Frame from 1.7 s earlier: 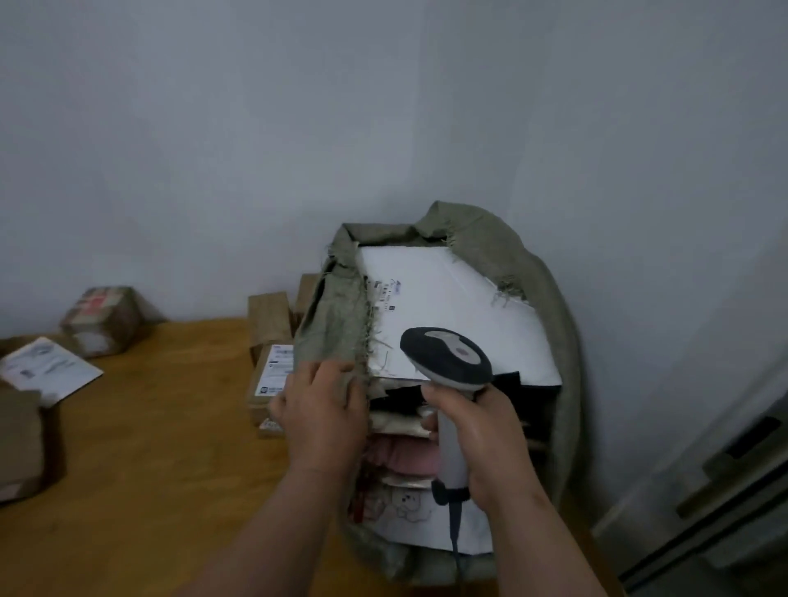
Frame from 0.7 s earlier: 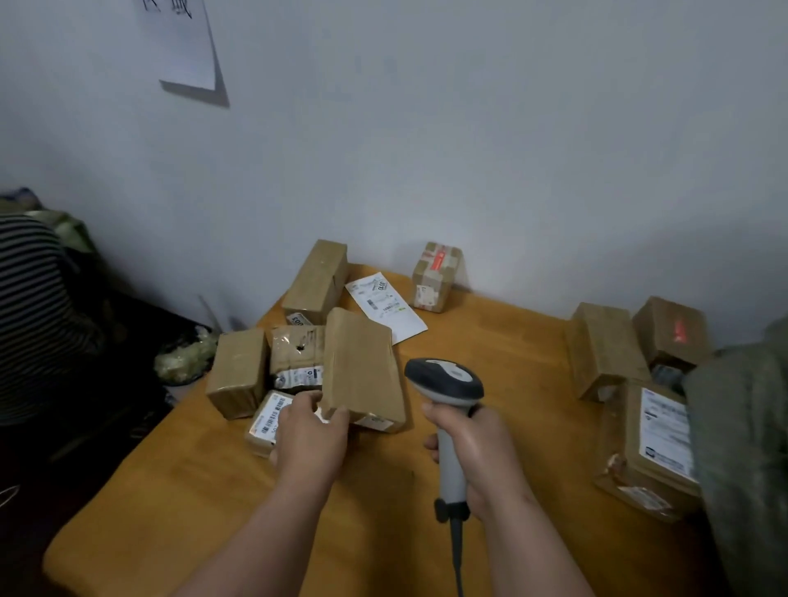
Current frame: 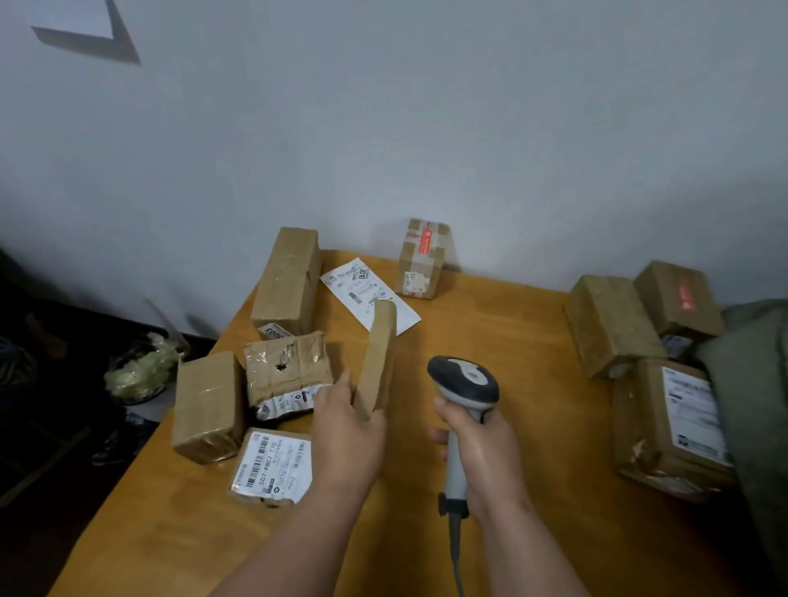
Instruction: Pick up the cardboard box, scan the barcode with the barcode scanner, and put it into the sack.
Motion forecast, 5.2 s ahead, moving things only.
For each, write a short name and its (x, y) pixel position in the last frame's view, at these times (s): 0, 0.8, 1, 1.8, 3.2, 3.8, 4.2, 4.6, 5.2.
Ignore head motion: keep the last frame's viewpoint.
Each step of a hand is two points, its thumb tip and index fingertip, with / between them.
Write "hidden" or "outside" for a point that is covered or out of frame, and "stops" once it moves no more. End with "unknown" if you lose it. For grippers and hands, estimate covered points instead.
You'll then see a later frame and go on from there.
gray and black barcode scanner: (461, 416) (629, 489) (686, 514) outside outside outside outside outside (774, 568)
flat cardboard box with blue-marked label: (376, 359) (494, 391) (508, 394) (494, 354) (659, 408) outside outside outside outside
left hand: (377, 405)/(349, 367) (499, 525)/(478, 454) (436, 432)/(428, 437) (473, 465)/(473, 449) (671, 518)/(634, 471) outside outside outside (545, 466)/(517, 441)
right hand: (432, 401)/(445, 395) (536, 457)/(615, 437) (584, 489)/(639, 439) outside outside outside outside outside (717, 536)/(712, 515)

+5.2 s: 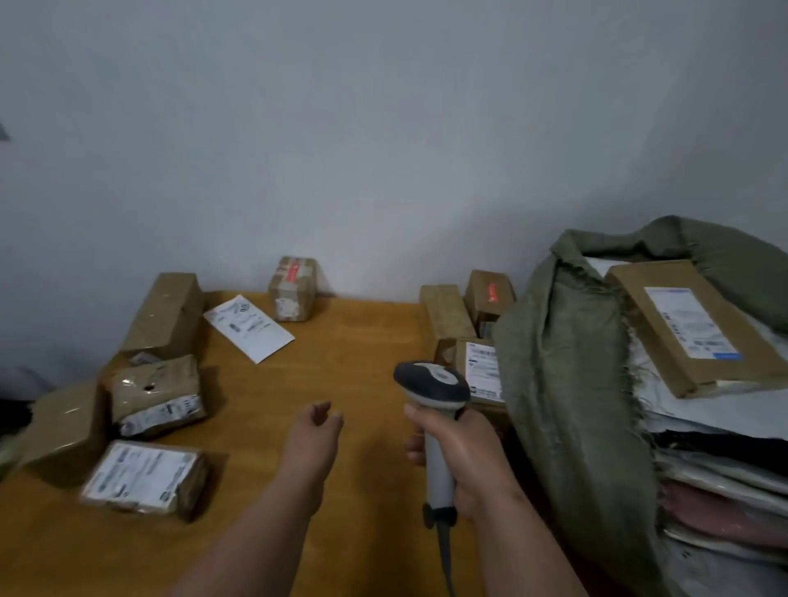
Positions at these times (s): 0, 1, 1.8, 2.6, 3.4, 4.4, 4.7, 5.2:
gray and black barcode scanner: (436, 421) (177, 440) (273, 460) (336, 508) (353, 516) outside outside outside
small taped cardboard box with white label: (146, 479) (153, 486) (217, 449) (260, 430) (273, 434) outside outside outside
left hand: (334, 407)/(324, 399) (118, 483)/(112, 497) (222, 514)/(190, 451) (284, 492)/(226, 427) (288, 491)/(244, 426) (760, 364)/(714, 349) outside/(777, 345) (785, 334)/(785, 297)
right hand: (399, 408)/(410, 401) (142, 450)/(158, 442) (238, 458)/(250, 459) (298, 517)/(307, 471) (307, 521)/(320, 473) outside outside outside

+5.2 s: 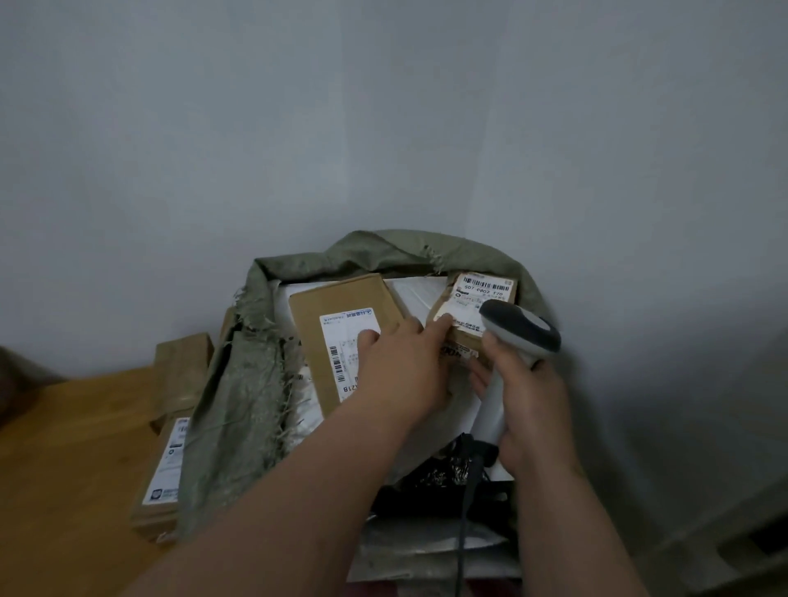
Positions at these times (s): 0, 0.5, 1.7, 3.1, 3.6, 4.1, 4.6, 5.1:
gray and black barcode scanner: (510, 361) (486, 404) outside outside outside outside outside outside
flat cardboard box with blue-marked label: (347, 337) (359, 357) hidden hidden (348, 350) stops
left hand: (446, 352)/(447, 307) (389, 343)/(375, 303) outside outside outside outside outside outside
right hand: (480, 337)/(486, 328) (452, 382)/(451, 375) outside outside outside outside outside unknown

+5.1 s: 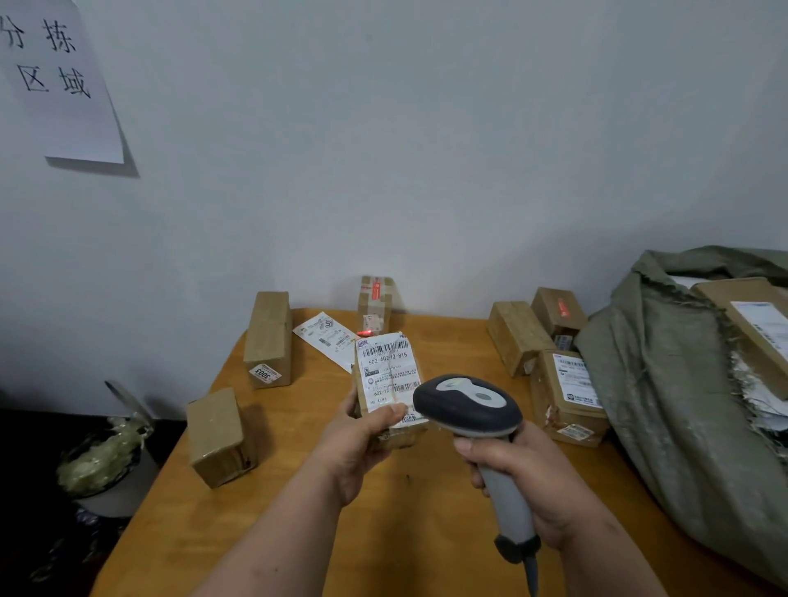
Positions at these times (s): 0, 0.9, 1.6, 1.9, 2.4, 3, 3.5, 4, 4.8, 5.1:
gray and black barcode scanner: (480, 443) (551, 482) outside outside outside outside outside outside outside outside
dented cardboard box with a hole: (389, 385) (451, 408) outside outside outside outside outside outside outside outside
left hand: (409, 417)/(388, 385) (467, 443)/(441, 403) outside/(756, 388) outside outside outside outside outside outside outside
right hand: (445, 451)/(448, 430) (522, 487)/(510, 453) outside outside outside outside outside outside outside outside

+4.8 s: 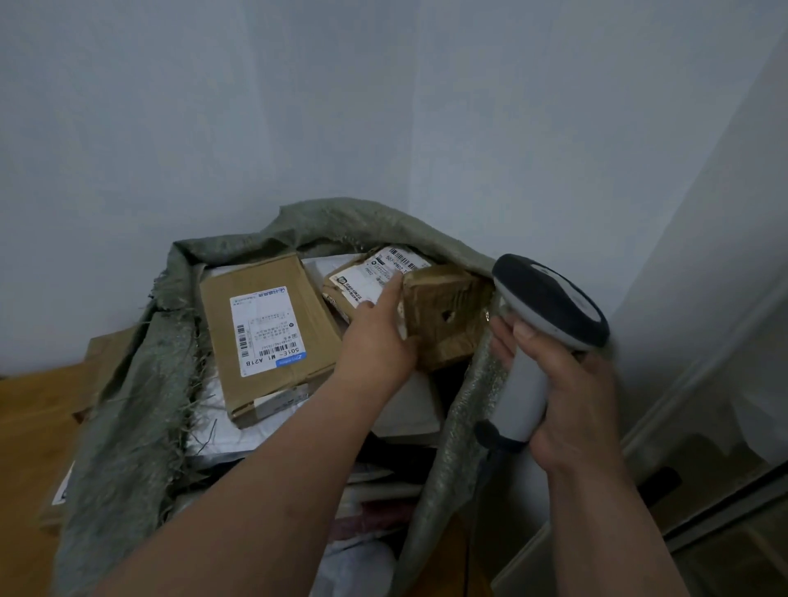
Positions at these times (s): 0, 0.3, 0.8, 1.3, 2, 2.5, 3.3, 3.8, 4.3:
gray and black barcode scanner: (539, 341) (528, 335) (513, 328) (438, 348) outside outside outside outside outside
dented cardboard box with a hole: (445, 315) (466, 315) (448, 349) hidden hidden hidden hidden hidden hidden
left hand: (418, 334)/(398, 261) (451, 347)/(444, 336) (420, 399)/(437, 372) (336, 322)/(340, 303) outside outside outside outside outside
right hand: (514, 328)/(515, 303) (506, 319)/(512, 293) (477, 317)/(491, 293) (396, 336)/(399, 328) outside outside outside outside outside

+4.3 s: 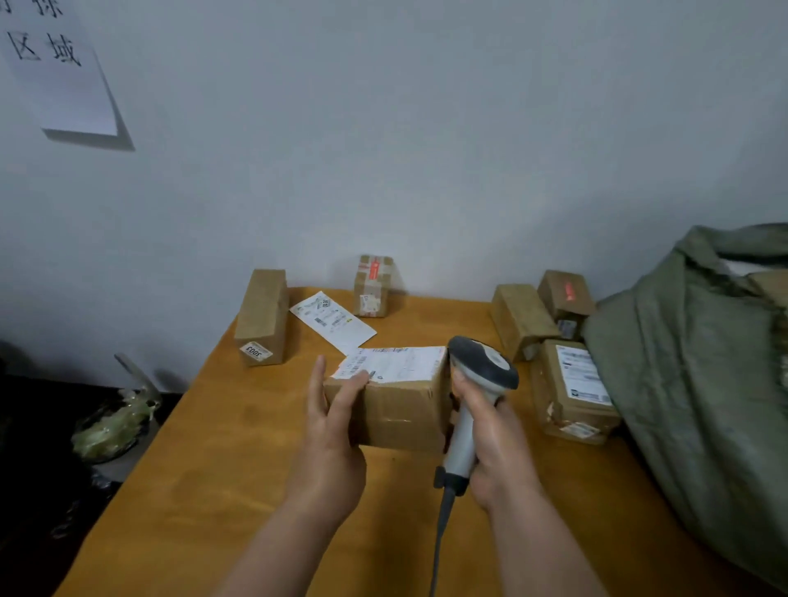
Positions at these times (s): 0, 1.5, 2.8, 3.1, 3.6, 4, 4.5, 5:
gray and black barcode scanner: (477, 396) (492, 390) (639, 453) (775, 505) outside outside outside outside
thick cardboard box with red-marked label: (390, 396) (386, 349) (521, 386) (631, 415) outside outside outside outside
left hand: (351, 449)/(373, 373) (399, 378)/(351, 336) (526, 419)/(482, 377) (631, 446)/(580, 402) outside outside outside outside
right hand: (448, 368)/(459, 369) (449, 389)/(462, 373) (590, 432)/(615, 410) (719, 475)/(741, 442) outside outside outside outside

